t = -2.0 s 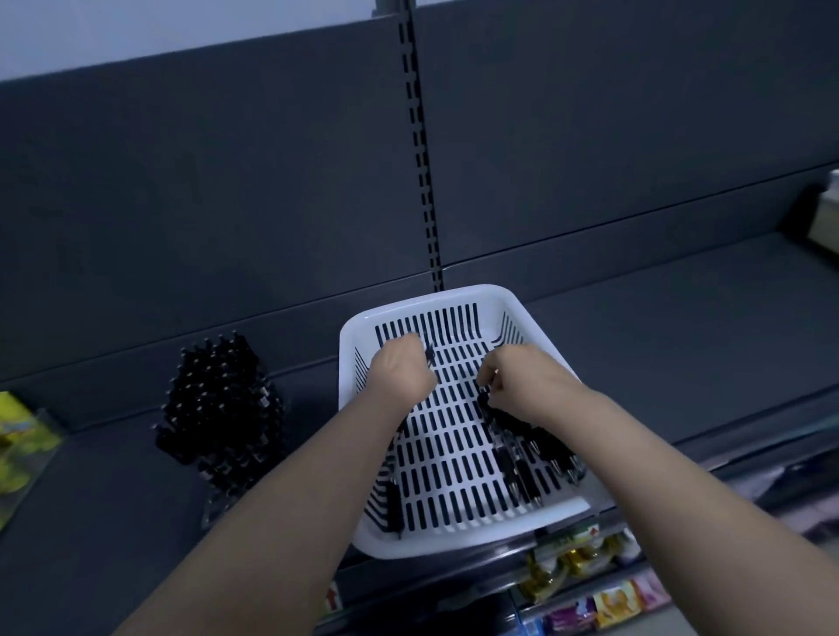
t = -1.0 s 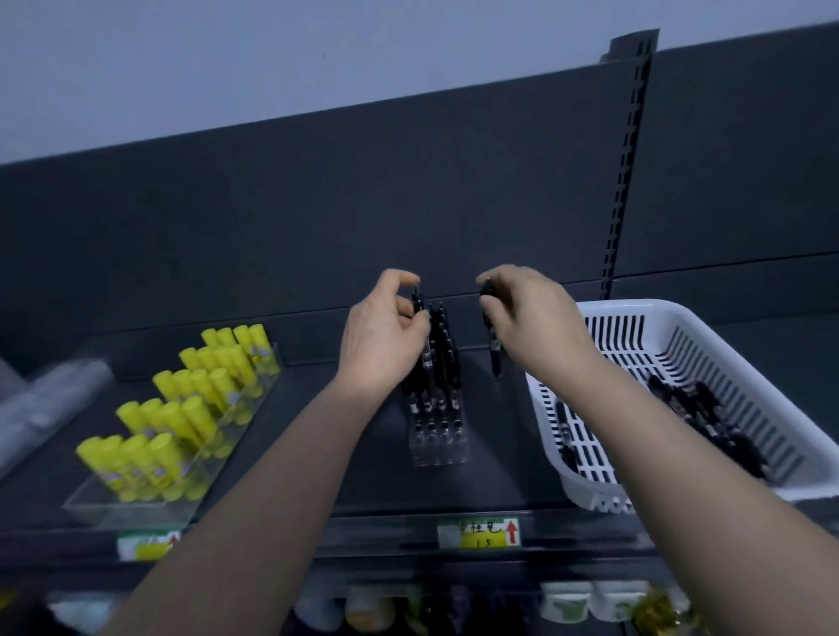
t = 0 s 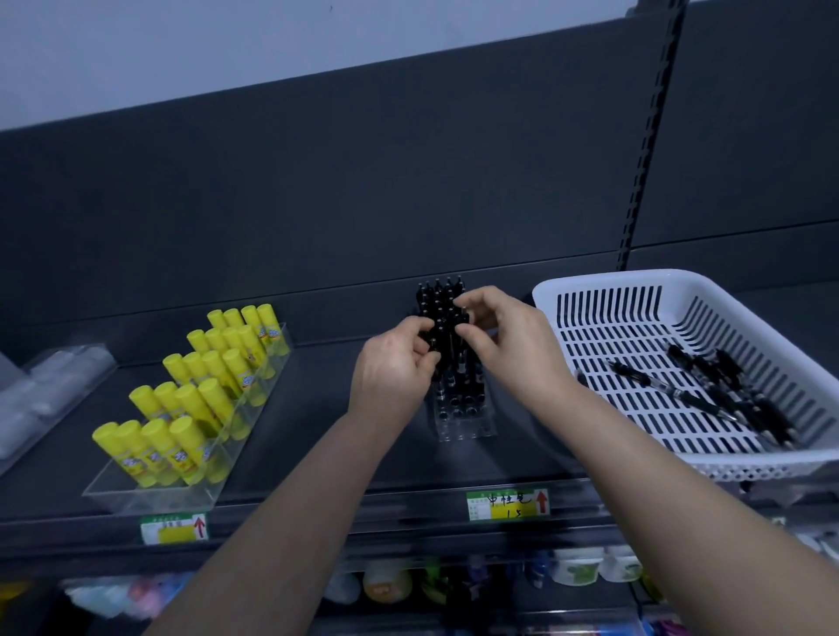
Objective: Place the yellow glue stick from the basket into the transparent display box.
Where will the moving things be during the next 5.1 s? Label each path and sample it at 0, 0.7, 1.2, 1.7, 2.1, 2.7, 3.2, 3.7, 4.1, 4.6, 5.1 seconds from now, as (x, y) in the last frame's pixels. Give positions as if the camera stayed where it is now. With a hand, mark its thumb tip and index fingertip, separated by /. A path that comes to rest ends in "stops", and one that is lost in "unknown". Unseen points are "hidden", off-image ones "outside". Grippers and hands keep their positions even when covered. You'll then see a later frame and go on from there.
black gel pen: (464, 348) (445, 356) hidden hidden hidden hidden hidden hidden hidden hidden hidden
black gel pen: (582, 380) (582, 380) (582, 380) (582, 380) (582, 380) (614, 421) (656, 412) (570, 286) (465, 346) (461, 361) hidden
black gel pen: (649, 382) (649, 382) (649, 382) (649, 382) (663, 380) (730, 333) (747, 343) (629, 320) (528, 361) (509, 354) (480, 358)
left hand: (431, 349)/(432, 322) (382, 327)/(396, 308) (402, 308)/(422, 291) (569, 311)/(593, 308) (571, 341)/(600, 333) (607, 401)/(609, 390) (638, 410)/(657, 411) (568, 248)/(567, 235) (466, 315)/(466, 296) (467, 333)/(462, 322) (437, 311)/(443, 303)
right hand: (459, 325)/(455, 304) (439, 339)/(438, 320) (450, 356)/(456, 330) (678, 352)/(648, 350) (662, 379)/(655, 363) (708, 332)/(703, 300) (724, 336)/(723, 288) (626, 276)/(633, 249) (523, 335)/(523, 315) (509, 328)/(508, 313) (476, 344)/(475, 320)

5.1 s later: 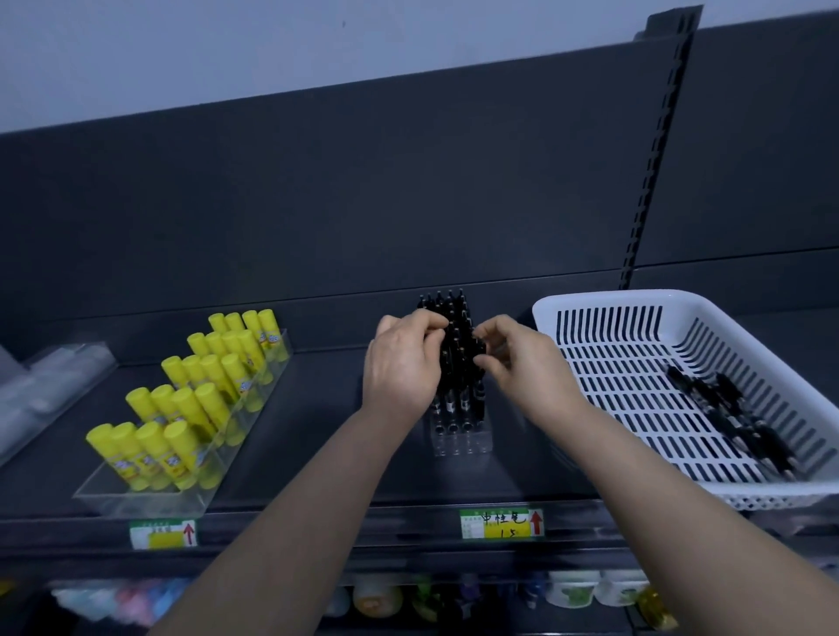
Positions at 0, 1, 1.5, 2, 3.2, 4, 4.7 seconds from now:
black gel pen: (699, 400) (699, 400) (705, 417) (639, 354) (440, 369) (435, 390) hidden
black gel pen: hidden hidden hidden (736, 442) (474, 367) (463, 374) hidden
left hand: (437, 325)/(443, 317) (650, 358)/(659, 356) (694, 381)/(678, 372) (618, 316)/(613, 299) (439, 339)/(440, 329) (437, 368)/(434, 350) (393, 343)/(400, 330)
right hand: (475, 359)/(475, 335) (779, 380)/(742, 368) (783, 382)/(755, 372) (701, 369)/(680, 361) (475, 356)/(467, 334) (463, 355)/(454, 329) (450, 387)/(443, 358)

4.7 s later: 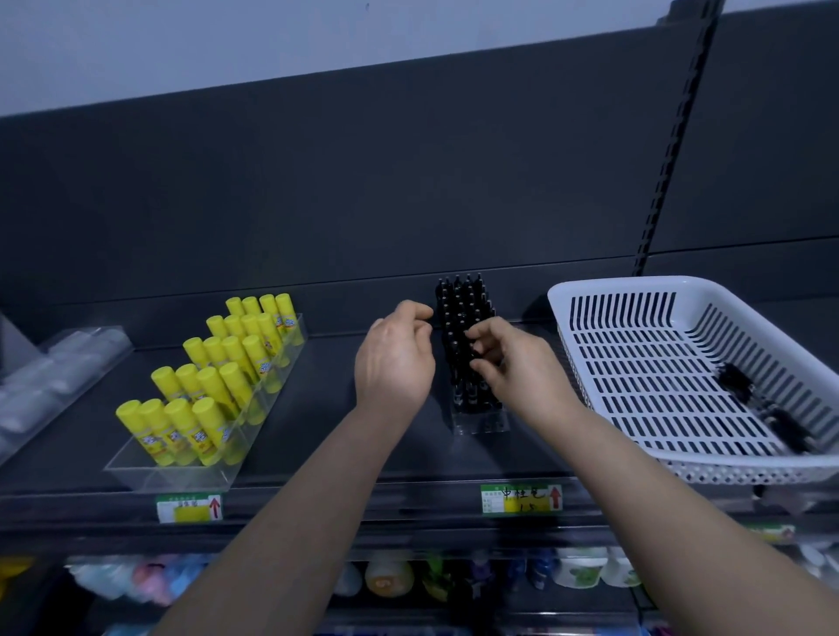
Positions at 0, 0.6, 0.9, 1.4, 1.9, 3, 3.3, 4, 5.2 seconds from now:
black gel pen: (754, 403) (754, 403) (754, 403) (713, 402) (646, 349) (488, 344) (491, 359) hidden hidden
black gel pen: (771, 412) (771, 412) (771, 412) (771, 412) (727, 398) (537, 350) (536, 354) (517, 356) hidden
left hand: (419, 322)/(425, 309) (597, 320)/(614, 315) (700, 361)/(713, 360) (716, 376)/(698, 369) (647, 307)/(629, 287) (496, 314)/(489, 299) (506, 329)/(502, 317) (468, 320)/(470, 293) (548, 321)/(573, 298)
right hand: (474, 365)/(467, 337) (695, 366)/(669, 356) outside/(815, 357) (835, 360)/(803, 348) (709, 368)/(693, 360) (536, 323)/(526, 293) (533, 332)/(530, 303) (513, 335)/(507, 308) (620, 366)/(611, 359)

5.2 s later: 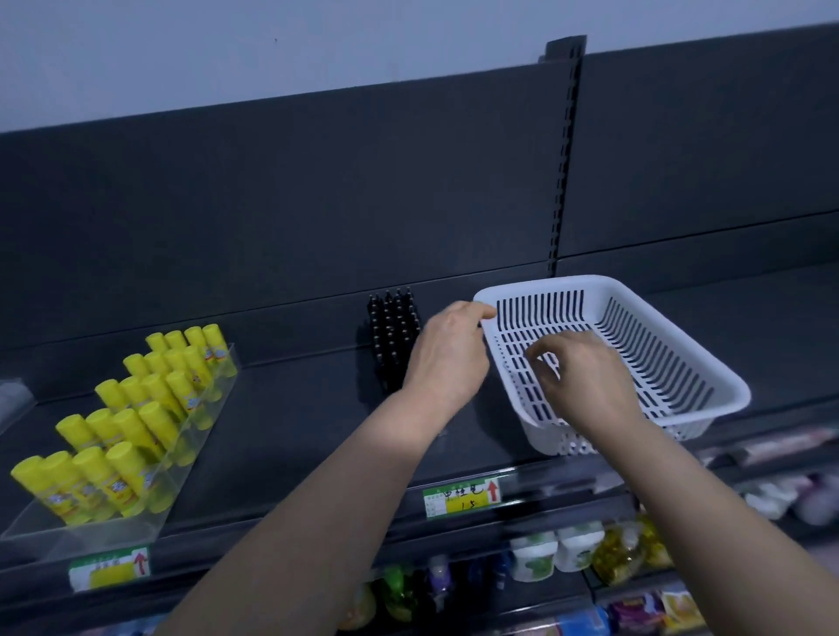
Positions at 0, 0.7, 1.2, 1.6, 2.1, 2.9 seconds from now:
white slotted plastic basket: (600, 363) (655, 352) (681, 340) stops
clear display stand of black pens: (396, 349) (396, 349) (396, 349) (396, 349) (411, 366) (448, 380)
left hand: (468, 324)/(489, 301) (626, 352)/(598, 327) (555, 368)/(538, 354) (377, 435)/(388, 445) (378, 429)/(401, 413) (404, 438)/(416, 414)
right hand: (536, 359)/(529, 353) (748, 346)/(759, 335) (597, 329)/(587, 317) (476, 388)/(460, 376) (472, 415)/(441, 398) (514, 432)/(481, 412)

